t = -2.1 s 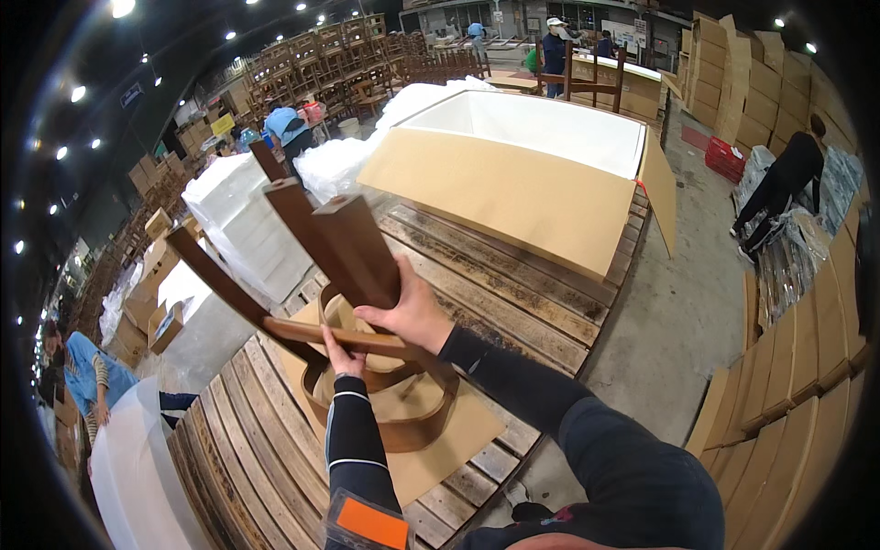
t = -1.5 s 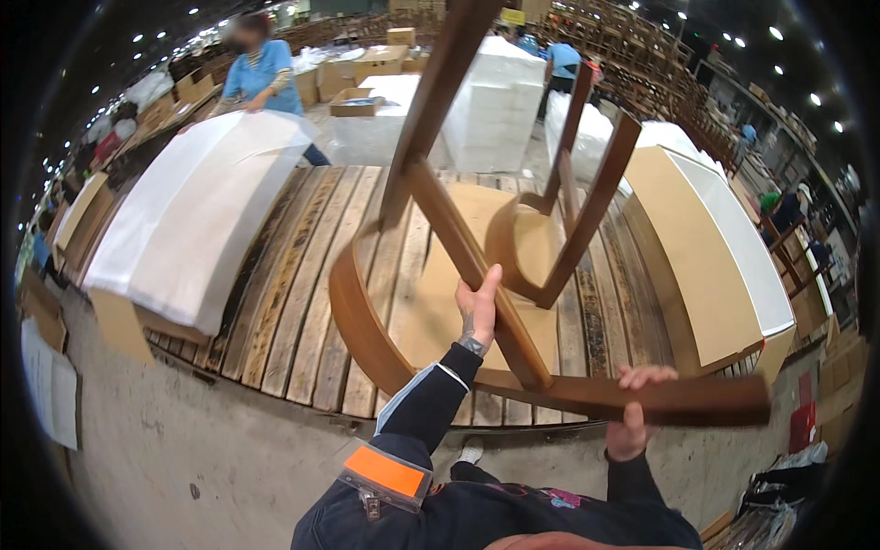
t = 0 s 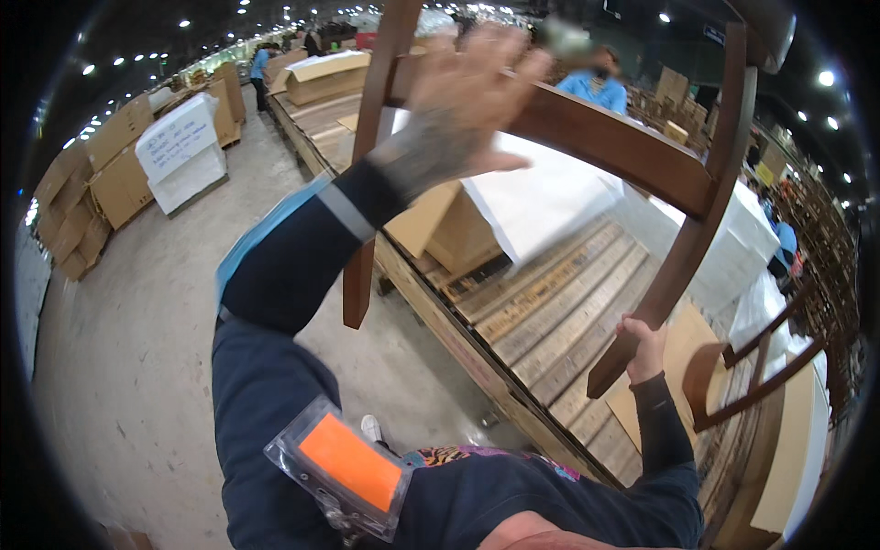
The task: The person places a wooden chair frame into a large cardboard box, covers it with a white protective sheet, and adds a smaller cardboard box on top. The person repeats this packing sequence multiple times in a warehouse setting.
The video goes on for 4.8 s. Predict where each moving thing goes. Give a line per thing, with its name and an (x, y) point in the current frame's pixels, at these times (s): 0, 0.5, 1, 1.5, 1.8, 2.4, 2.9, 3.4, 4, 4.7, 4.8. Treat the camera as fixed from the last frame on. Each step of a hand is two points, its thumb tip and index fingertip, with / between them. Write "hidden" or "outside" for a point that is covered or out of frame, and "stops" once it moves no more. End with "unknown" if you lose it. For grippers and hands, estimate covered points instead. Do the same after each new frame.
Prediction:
brown wooden chair back frame: (564, 121) (436, 76) (461, 49) (484, 102) (495, 111) (499, 116) (502, 122) (502, 126) (499, 137) (495, 172) (494, 174)
left hand: (520, 157)/(539, 64) (302, 182)/(291, 155) (344, 91)/(354, 74) (401, 108)/(414, 105) (415, 115)/(426, 113) (419, 115)/(430, 114) (425, 117)/(433, 116) (429, 119)/(429, 116) (433, 129)/(433, 131) (424, 176)/(422, 176) (423, 179)/(421, 178)
right hand: (631, 323)/(635, 313) (487, 207)/(495, 205) (490, 137)/(518, 119) (499, 149)/(521, 145) (513, 156)/(533, 153) (519, 160)/(539, 158) (525, 171)/(549, 173) (527, 173)/(551, 174) (524, 178)/(543, 179) (513, 221)/(525, 226) (512, 223)/(524, 228)

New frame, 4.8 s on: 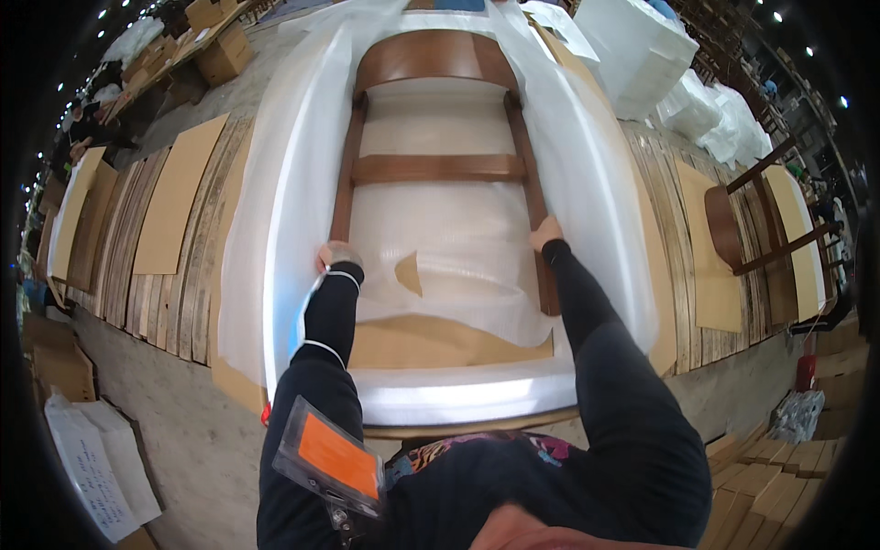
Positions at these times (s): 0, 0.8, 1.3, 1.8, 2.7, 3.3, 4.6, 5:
white foam protective sheet: (447, 223) (447, 223) (418, 245) (427, 237) (427, 224) (403, 196) (432, 189) (431, 203)
left hand: (345, 263)/(340, 264) (318, 171)/(289, 159) (290, 236)/(281, 230) (456, 313)/(456, 294) (473, 339)/(483, 322) (466, 353)/(460, 349) (449, 233)/(442, 208) (486, 274)/(466, 242)
right hand: (533, 232)/(546, 223) (486, 228)/(485, 169) (493, 275)/(491, 267) (437, 324)/(436, 318) (437, 300)/(439, 301) (298, 184)/(303, 145) (506, 158)/(517, 145) (444, 190)/(456, 170)

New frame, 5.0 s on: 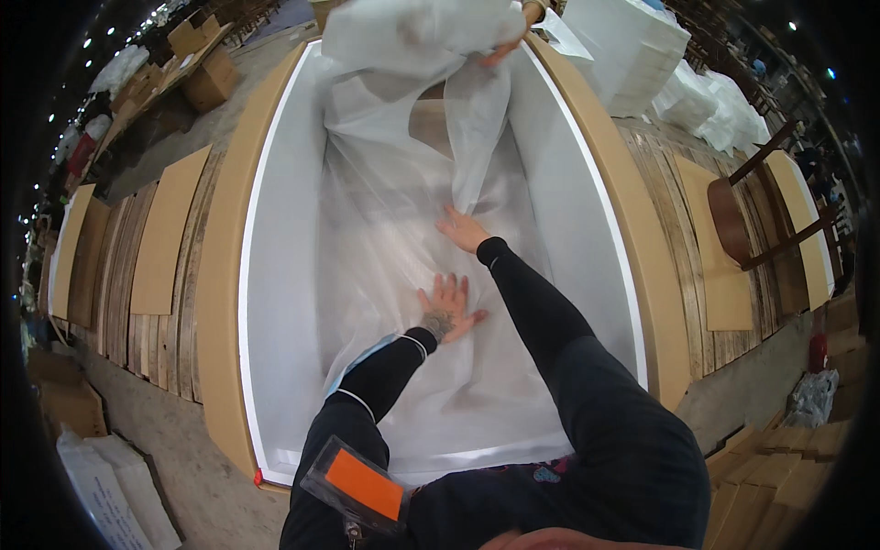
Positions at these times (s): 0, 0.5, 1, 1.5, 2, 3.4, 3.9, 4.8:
white foam protective sheet: (419, 241) (419, 249) (421, 220) (483, 266) stops
right hand: (434, 225)/(446, 200) (419, 289)/(423, 261) (440, 262)/(452, 236) (704, 483)/(747, 463) (634, 512)/(634, 503) unknown

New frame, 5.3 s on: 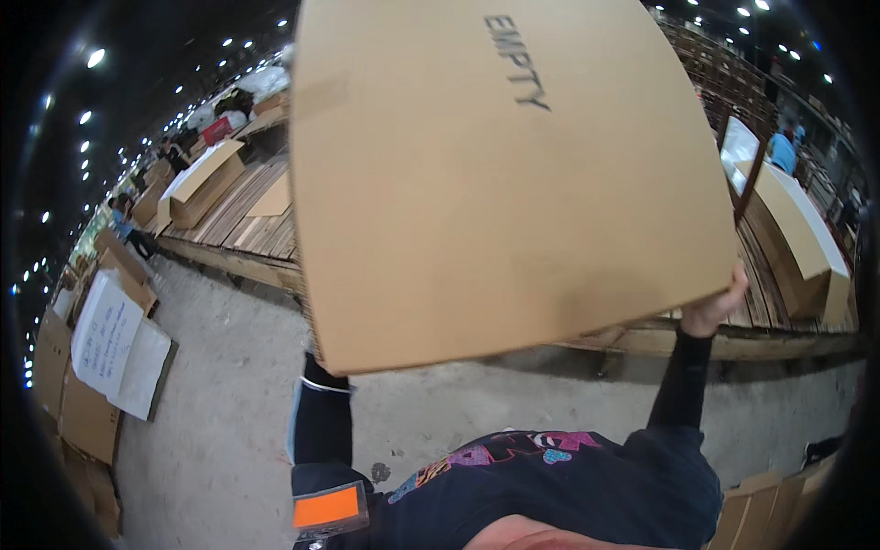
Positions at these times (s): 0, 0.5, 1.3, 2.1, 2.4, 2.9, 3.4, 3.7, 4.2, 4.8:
small cardboard box marked EMPTY: (502, 165) (313, 98) (408, 73) (441, 63) (421, 138) (416, 140) (419, 157) (422, 155) stops
left hand: (322, 318)/(346, 307) (202, 159)/(217, 150) (342, 54)/(331, 24) (334, 84)/(348, 76) (332, 116)/(346, 118) (356, 150)/(357, 144) (367, 206)/(380, 178) (371, 197)/(383, 171) (373, 192)/(384, 168) (377, 191)/(387, 169)
right hand: (739, 268)/(723, 250) (471, 69)/(466, 71) (470, 84)/(472, 87) (518, 86)/(504, 96) (504, 111)/(508, 119) (461, 133)/(473, 123) (432, 193)/(432, 167) (434, 190)/(431, 166) (436, 186)/(435, 164) (426, 177)/(430, 159)

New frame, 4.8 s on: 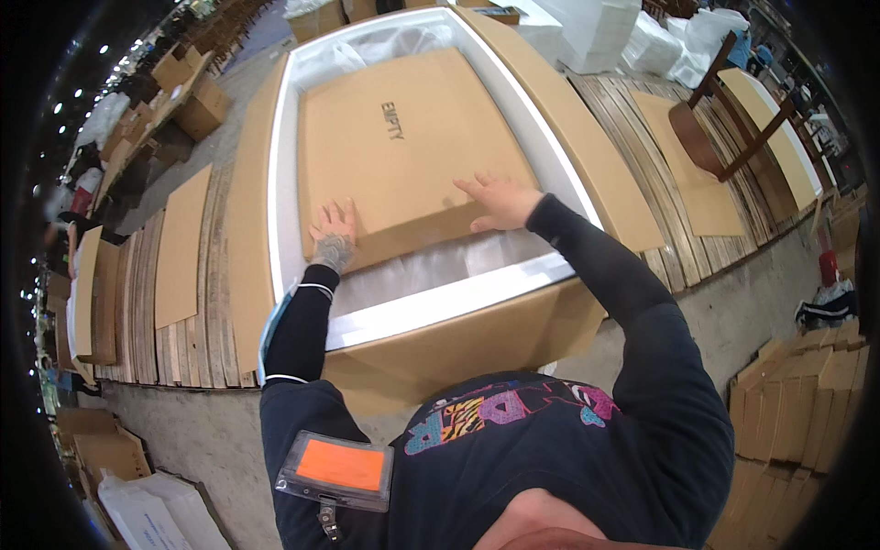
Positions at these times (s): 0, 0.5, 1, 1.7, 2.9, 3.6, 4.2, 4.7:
left hand: (351, 248)/(347, 201) (425, 234)/(405, 182) (537, 271)/(515, 235) (519, 277)/(489, 232) (589, 440)/(578, 443) (454, 457)/(451, 460) (427, 391)/(428, 379) (330, 30)/(288, 30)
right hand: (478, 230)/(461, 184) (550, 326)/(565, 283) (646, 461)/(644, 464) (643, 436)/(643, 431) (658, 357)/(657, 358) (615, 348)/(616, 322) (548, 334)/(536, 314) (546, 205)/(533, 175)

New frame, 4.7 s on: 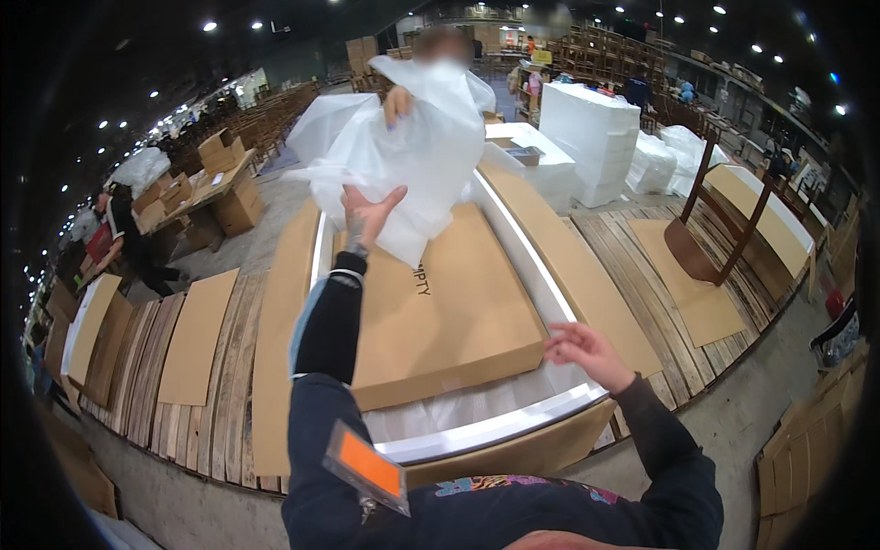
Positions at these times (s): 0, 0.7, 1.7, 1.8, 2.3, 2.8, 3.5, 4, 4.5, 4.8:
white foam protective sheet: (392, 151) (386, 246) (429, 283) (427, 268) (473, 276) (504, 325) (460, 295) (439, 369) (478, 437) (491, 471)
left hand: (387, 187)/(350, 177) (444, 399)/(456, 379) (444, 171)/(431, 168) (588, 183)/(583, 178) (569, 481)/(574, 409) (476, 503)/(444, 469) (162, 389)/(158, 375) (112, 392)/(106, 380) (258, 526)/(229, 494) (218, 542)/(209, 532)
right hand: (560, 351)/(550, 327) (492, 277)/(488, 243) (576, 400)/(575, 355) (609, 321)/(641, 251) (729, 215)/(721, 200) (729, 268)/(706, 266) (731, 270)/(722, 263) (761, 321)/(753, 309) (726, 384)/(715, 376) (725, 415)/(721, 397)

